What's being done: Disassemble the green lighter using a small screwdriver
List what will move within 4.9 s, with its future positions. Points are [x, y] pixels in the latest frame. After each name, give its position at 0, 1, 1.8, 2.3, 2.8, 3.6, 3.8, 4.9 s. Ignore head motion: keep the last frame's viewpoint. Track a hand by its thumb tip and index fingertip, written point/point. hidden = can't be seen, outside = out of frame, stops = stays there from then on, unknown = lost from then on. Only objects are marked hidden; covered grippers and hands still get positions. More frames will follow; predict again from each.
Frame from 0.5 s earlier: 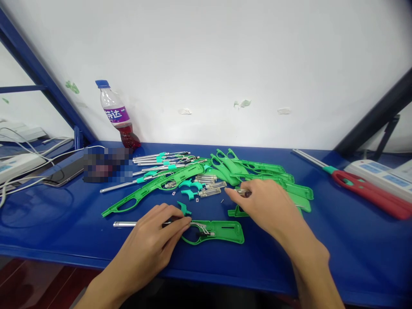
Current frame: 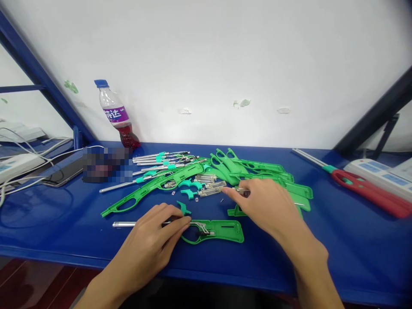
metal nozzle tube with teal collar: [129, 224] [126, 226] [160, 224] [166, 220] [156, 208] [129, 180] [120, 179] [96, 187]
clear plastic fuel tank: [234, 191] [255, 232] [267, 246] stops
small dark-handled screwdriver: [245, 193] [281, 221] [253, 221] [235, 223] stops
left hand: [182, 224]/[193, 221] [182, 225]/[194, 218] [167, 225]/[173, 214] [152, 221]/[175, 213] [142, 214]/[166, 202] [134, 185]/[135, 176] [132, 183]/[128, 173] [107, 194]/[97, 186]
right hand: [224, 187]/[247, 204] [255, 232]/[250, 226] [240, 239]/[225, 216] [228, 239]/[219, 226] [227, 243]/[219, 226] [228, 245]/[221, 228] stops

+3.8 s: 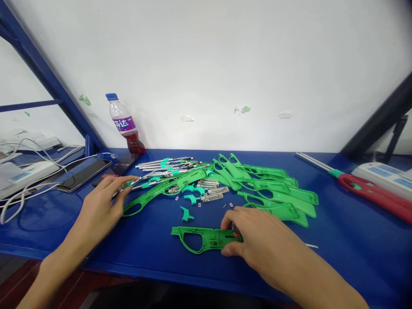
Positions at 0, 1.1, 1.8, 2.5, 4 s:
green lighter casing half: [209, 239] [209, 240] [214, 221] [287, 212] [276, 198]
metal nozzle tube with teal collar: [127, 185] [105, 192] [107, 194] [106, 198] [106, 198]
small dark-handled screwdriver: [237, 231] [237, 230] [237, 225] [332, 216] hidden
red long-neck lighter: [359, 186] [359, 186] [359, 186] [359, 186] [377, 190]
left hand: [138, 188]/[135, 179] [115, 199]/[106, 191] [115, 187]/[108, 181] [173, 221]/[183, 214] [254, 206]/[253, 190]
right hand: [231, 251]/[224, 234] [232, 248]/[224, 234] [220, 228]/[229, 232] [283, 205]/[284, 209] [394, 204]/[410, 204]

